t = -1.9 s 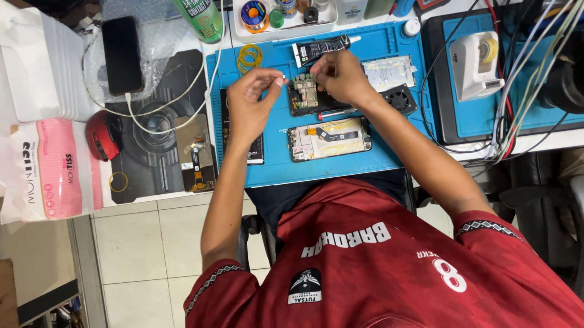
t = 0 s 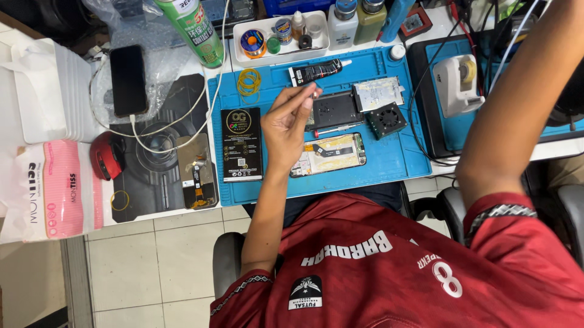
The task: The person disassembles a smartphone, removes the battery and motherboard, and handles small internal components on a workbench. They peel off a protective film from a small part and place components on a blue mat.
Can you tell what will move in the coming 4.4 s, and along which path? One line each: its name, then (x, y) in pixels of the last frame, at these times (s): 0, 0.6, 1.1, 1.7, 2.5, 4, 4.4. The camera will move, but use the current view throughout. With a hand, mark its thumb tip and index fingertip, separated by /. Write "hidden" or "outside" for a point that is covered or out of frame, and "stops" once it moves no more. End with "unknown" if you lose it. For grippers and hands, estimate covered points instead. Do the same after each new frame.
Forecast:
small phone camera module: (315, 94) (344, 119) (353, 128) (346, 127) (344, 128) (348, 125) (348, 125)
thin metal blade tool: hidden (400, 123) (391, 126) (379, 122) (373, 117) stops
left hand: (312, 101)/(313, 83) (340, 126)/(333, 118) (354, 138)/(346, 129) (346, 136)/(340, 128) (343, 136)/(337, 126) (343, 131)/(343, 117) (344, 131)/(344, 117)
right hand: outside (396, 130)/(396, 118) (388, 127)/(399, 121) (370, 121)/(382, 118) (373, 111)/(379, 113) (377, 111)/(379, 110) (378, 107)/(377, 107)

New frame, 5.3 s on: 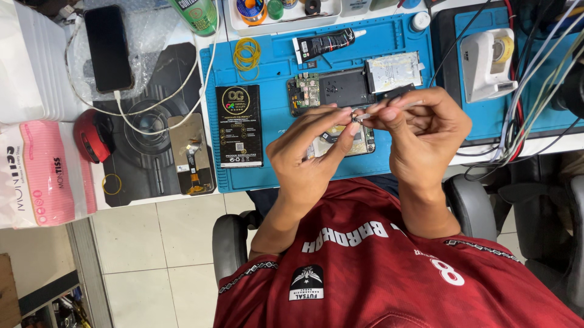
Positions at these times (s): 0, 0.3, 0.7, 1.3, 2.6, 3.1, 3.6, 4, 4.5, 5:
left hand: (354, 126)/(344, 110) (354, 127)/(347, 114) (352, 125)/(347, 111) (353, 125)/(348, 112) (359, 130)/(354, 116) stops
right hand: (388, 106)/(395, 104) (387, 102)/(389, 99) (388, 98)/(387, 96) (385, 101)/(389, 100) (394, 96)/(389, 100) (388, 101)/(389, 101) (388, 104)/(398, 100) (391, 99)/(389, 100) (394, 97)/(389, 101) (396, 95)/(391, 102)

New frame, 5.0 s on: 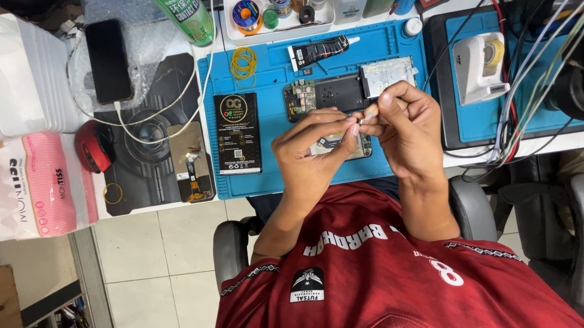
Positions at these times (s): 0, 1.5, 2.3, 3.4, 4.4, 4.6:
right hand: (387, 96)/(382, 102) (385, 107)/(395, 104) (388, 103)/(391, 102) stops

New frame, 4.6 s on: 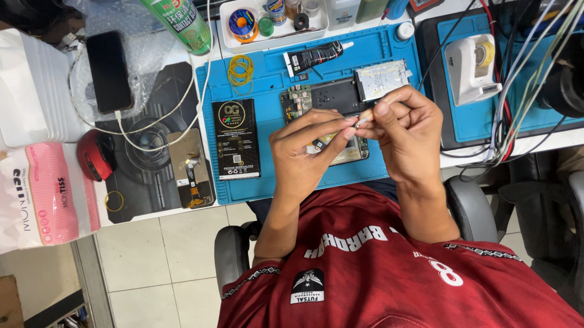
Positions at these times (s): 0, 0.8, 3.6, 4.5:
small phone camera module: (356, 125) (357, 123) (318, 112) (316, 116)
left hand: (353, 130)/(351, 117) (356, 129)/(354, 117) (315, 119)/(311, 107) (310, 121)/(308, 114)
right hand: (383, 104)/(381, 107) (381, 108)/(388, 103) outside (326, 105)/(324, 122)

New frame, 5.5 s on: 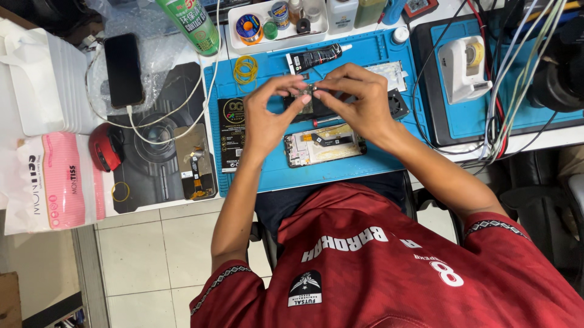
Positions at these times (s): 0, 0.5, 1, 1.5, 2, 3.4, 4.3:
small phone camera module: (312, 89) (317, 79) (309, 92) (321, 92) (332, 90) (333, 100) (337, 103)
green phone motherboard: (302, 98) (302, 98) (304, 94) (321, 88) (340, 88) (346, 96) (352, 99)
left hand: (307, 100)/(300, 78) (295, 119)/(289, 72) (303, 113)/(296, 73) (311, 116)/(302, 77) (326, 97)/(326, 93) (326, 100)/(331, 100) (331, 104)/(334, 101)
right hand: (319, 94)/(318, 83) (320, 84)/(319, 73) (314, 97)/(312, 88) (326, 98)/(325, 85) (339, 94)/(341, 79) (348, 100)/(353, 67) (347, 102)/(354, 76)

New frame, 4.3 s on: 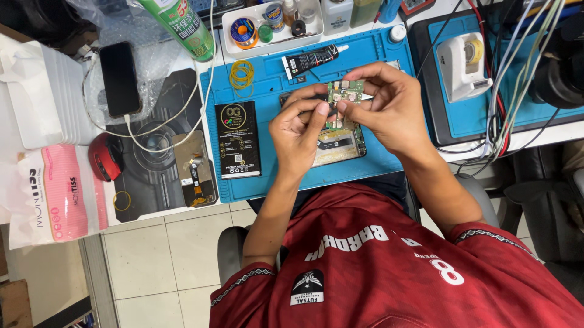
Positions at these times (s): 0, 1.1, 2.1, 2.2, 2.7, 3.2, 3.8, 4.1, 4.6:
right hand: (341, 104)/(347, 77) (347, 105)/(357, 86) (347, 106)/(358, 85) (348, 106)/(357, 85) (346, 107)/(357, 84) (347, 107)/(358, 80) (345, 108)/(363, 81) (347, 108)/(364, 77) (348, 108)/(360, 75)

